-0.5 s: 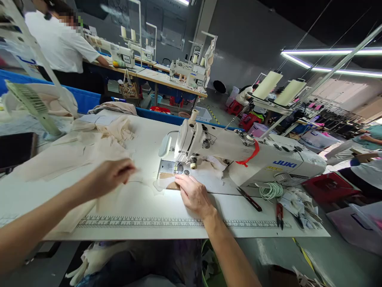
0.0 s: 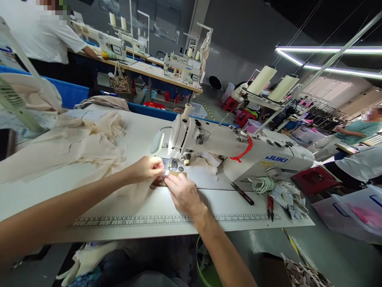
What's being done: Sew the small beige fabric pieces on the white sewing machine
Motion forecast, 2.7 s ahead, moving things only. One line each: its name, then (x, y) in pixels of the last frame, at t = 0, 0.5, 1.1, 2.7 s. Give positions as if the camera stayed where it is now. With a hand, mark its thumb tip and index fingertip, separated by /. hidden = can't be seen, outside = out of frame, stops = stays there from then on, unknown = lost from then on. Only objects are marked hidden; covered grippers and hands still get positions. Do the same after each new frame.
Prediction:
sheer beige fabric piece: (136, 190) (139, 189) (139, 189) (127, 180)
left hand: (164, 171)/(158, 175) (164, 173)/(160, 175) (165, 173)/(161, 176) (164, 178)/(167, 177)
right hand: (169, 188)/(165, 183) (179, 183)/(169, 180) (175, 184)/(168, 177) (184, 179)/(174, 173)

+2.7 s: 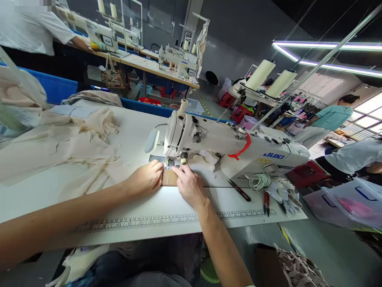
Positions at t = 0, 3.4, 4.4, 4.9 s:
left hand: (161, 176)/(164, 175) (159, 253)/(165, 253) (195, 178)/(191, 176) unknown
right hand: (181, 177)/(172, 171) (206, 165)/(204, 162) (204, 171)/(205, 172) unknown

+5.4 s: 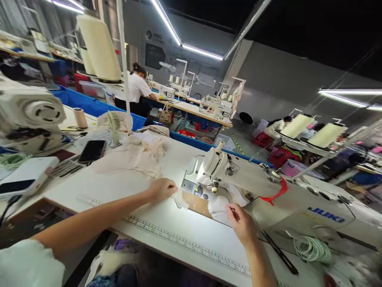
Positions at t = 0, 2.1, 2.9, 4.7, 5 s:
sheer beige fabric piece: (134, 161) (134, 161) (149, 196) (190, 204) (155, 209)
left hand: (177, 188)/(173, 194) (157, 173)/(161, 174) (191, 194)/(185, 195) (200, 199)/(194, 200) unknown

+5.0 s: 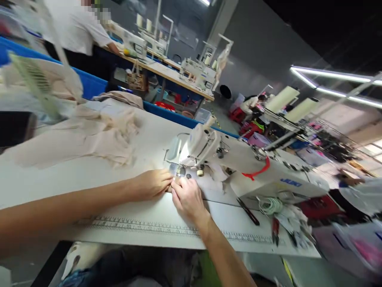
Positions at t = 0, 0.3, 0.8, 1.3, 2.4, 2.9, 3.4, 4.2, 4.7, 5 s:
sheer beige fabric piece: (134, 195) (136, 196) (140, 195) (139, 194) (146, 194) (139, 189) (128, 193) (104, 186) (91, 174) (94, 177)
right hand: (172, 187)/(172, 187) (172, 188)/(172, 186) (186, 180)/(182, 180) (187, 179)/(184, 181) (193, 173)/(191, 182) unknown

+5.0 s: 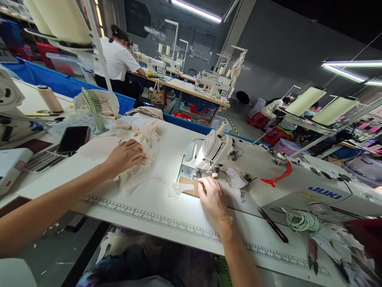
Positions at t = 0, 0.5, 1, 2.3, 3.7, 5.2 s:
sheer beige fabric piece: (125, 175) (128, 186) (149, 183) (149, 180) (148, 177) (139, 221)
left hand: (142, 154)/(143, 156) (150, 168)/(146, 171) (188, 181)/(183, 183) (185, 189)/(189, 191) (189, 182)/(189, 186) unknown
right hand: (202, 183)/(197, 185) (196, 194)/(190, 190) (187, 191)/(190, 190) (190, 189)/(191, 190) (207, 175)/(206, 181) (162, 251)/(155, 253)

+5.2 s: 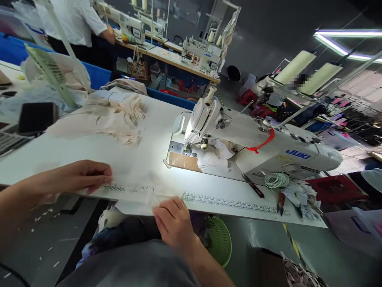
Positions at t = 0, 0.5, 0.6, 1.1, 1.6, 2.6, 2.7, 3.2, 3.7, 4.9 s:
sheer beige fabric piece: (131, 194) (138, 217) (133, 216) hidden hidden hidden hidden hidden hidden hidden
sheer beige fabric piece: (104, 125) (104, 125) (104, 125) (104, 125) (104, 125) (104, 125) (94, 125) (104, 126) (132, 142) (130, 139)
right hand: (157, 215)/(151, 217) (167, 205)/(165, 207) (165, 206)/(163, 208) (217, 171)/(214, 173) (216, 161)/(215, 161) (223, 161)/(221, 158) (222, 161)/(220, 158) (192, 166)/(186, 160) (178, 167)/(179, 164) (179, 164)/(178, 160)

